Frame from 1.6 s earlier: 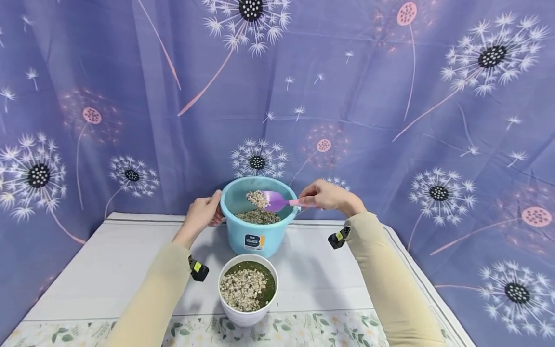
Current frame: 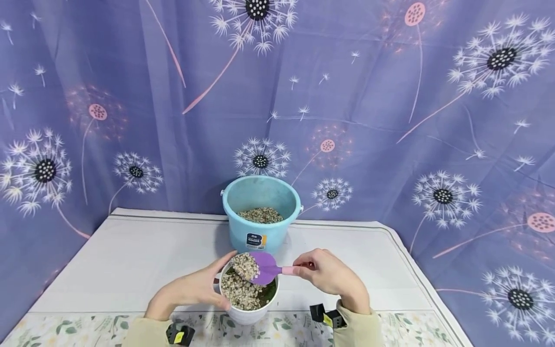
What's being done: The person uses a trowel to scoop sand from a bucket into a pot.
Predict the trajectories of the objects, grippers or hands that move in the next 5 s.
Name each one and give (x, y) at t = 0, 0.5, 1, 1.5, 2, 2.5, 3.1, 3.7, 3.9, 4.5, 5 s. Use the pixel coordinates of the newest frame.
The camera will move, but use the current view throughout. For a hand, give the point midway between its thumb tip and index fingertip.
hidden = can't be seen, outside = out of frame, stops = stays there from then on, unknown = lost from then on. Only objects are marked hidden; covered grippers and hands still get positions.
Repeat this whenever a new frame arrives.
purple trowel with pink handle: (271, 269) (272, 271) (273, 270) (272, 267) (273, 264) (274, 261) (275, 259) (275, 256) (275, 255) (275, 251) (275, 240)
right hand: (294, 274) (293, 274) (293, 273) (291, 270) (292, 267) (293, 265) (295, 264) (298, 262) (299, 261) (300, 256) (300, 247)

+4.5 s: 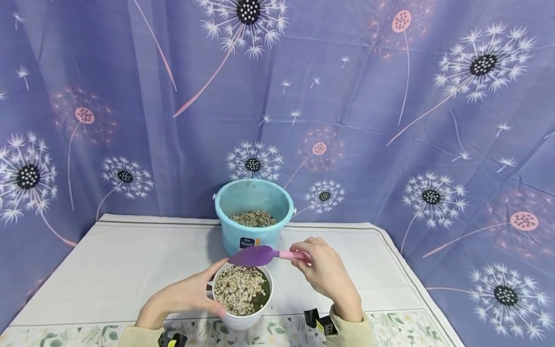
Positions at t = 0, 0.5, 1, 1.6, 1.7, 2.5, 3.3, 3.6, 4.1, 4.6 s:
purple trowel with pink handle: (269, 254) (268, 243) (274, 210) (272, 196) (272, 197) (267, 197) (267, 207) (271, 215) (273, 214) (262, 213)
left hand: (232, 281) (232, 282) (229, 267) (216, 207) (216, 205) (224, 207) stops
right hand: (293, 259) (293, 250) (295, 223) (292, 204) (293, 204) (281, 198) (278, 201) (279, 207) (283, 203) (273, 210)

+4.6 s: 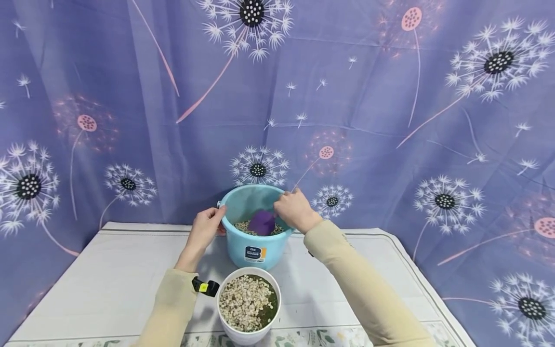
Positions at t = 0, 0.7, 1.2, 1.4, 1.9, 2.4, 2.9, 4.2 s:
purple trowel with pink handle: (268, 220) (266, 227) (270, 216) (270, 214) (280, 210) (290, 215) (291, 257) (279, 282)
left hand: (229, 212) (229, 213) (229, 213) (230, 213) (218, 212) (235, 253) (237, 285) (237, 293)
right hand: (279, 217) (276, 226) (285, 217) (285, 216) (293, 214) (304, 220) (308, 261) (299, 281)

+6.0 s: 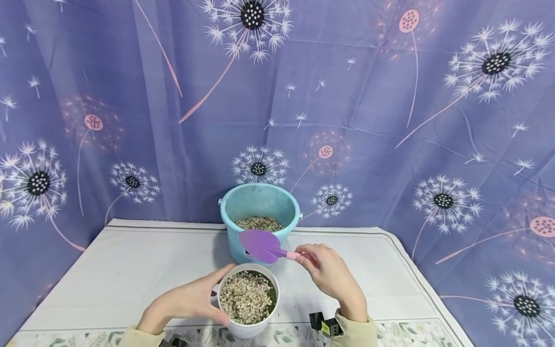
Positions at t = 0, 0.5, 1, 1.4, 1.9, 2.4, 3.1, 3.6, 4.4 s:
purple trowel with pink handle: (276, 251) (276, 243) (274, 216) (274, 208) (275, 208) (273, 203) (262, 220) (266, 225) (268, 215)
left hand: (237, 288) (236, 285) (230, 238) (223, 212) (229, 209) stops
right hand: (295, 258) (295, 252) (293, 222) (291, 212) (289, 207) (286, 199) (274, 213) (278, 226) (284, 213)

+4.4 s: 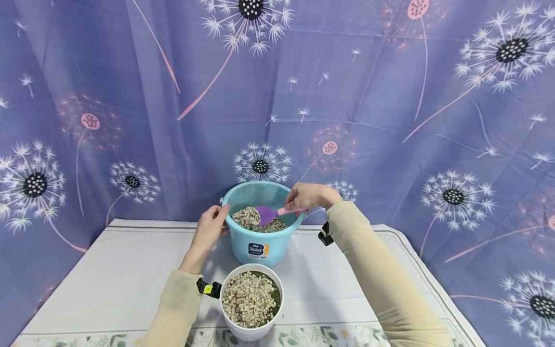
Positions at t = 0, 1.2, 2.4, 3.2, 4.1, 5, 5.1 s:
purple trowel with pink handle: (271, 214) (279, 208) (287, 256) (282, 278) (279, 279) (271, 276) (271, 272)
left hand: (231, 211) (224, 216) (237, 290) (239, 287) (239, 287) (243, 289) (245, 289)
right hand: (287, 212) (295, 211) (312, 254) (303, 277) (295, 279) (285, 276) (287, 274)

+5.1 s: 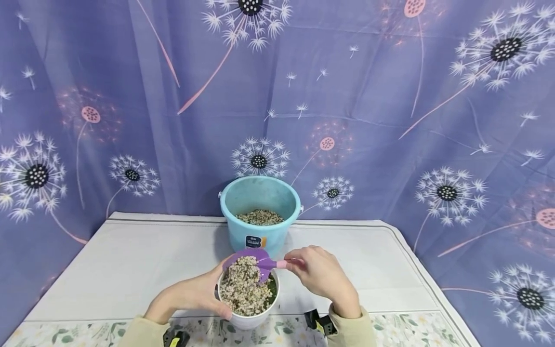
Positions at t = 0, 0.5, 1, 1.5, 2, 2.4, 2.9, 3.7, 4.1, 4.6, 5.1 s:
purple trowel with pink handle: (268, 264) (272, 256) (275, 254) (274, 248) (276, 242) (277, 236) (283, 222) (280, 196) (277, 196) (273, 201) (269, 211)
left hand: (242, 280) (239, 277) (240, 279) (240, 279) (239, 280) (239, 279) (235, 262) (225, 200) stops
right hand: (284, 265) (290, 260) (297, 258) (297, 252) (299, 247) (296, 245) (301, 232) (294, 200) (290, 198) (287, 195) (281, 201)

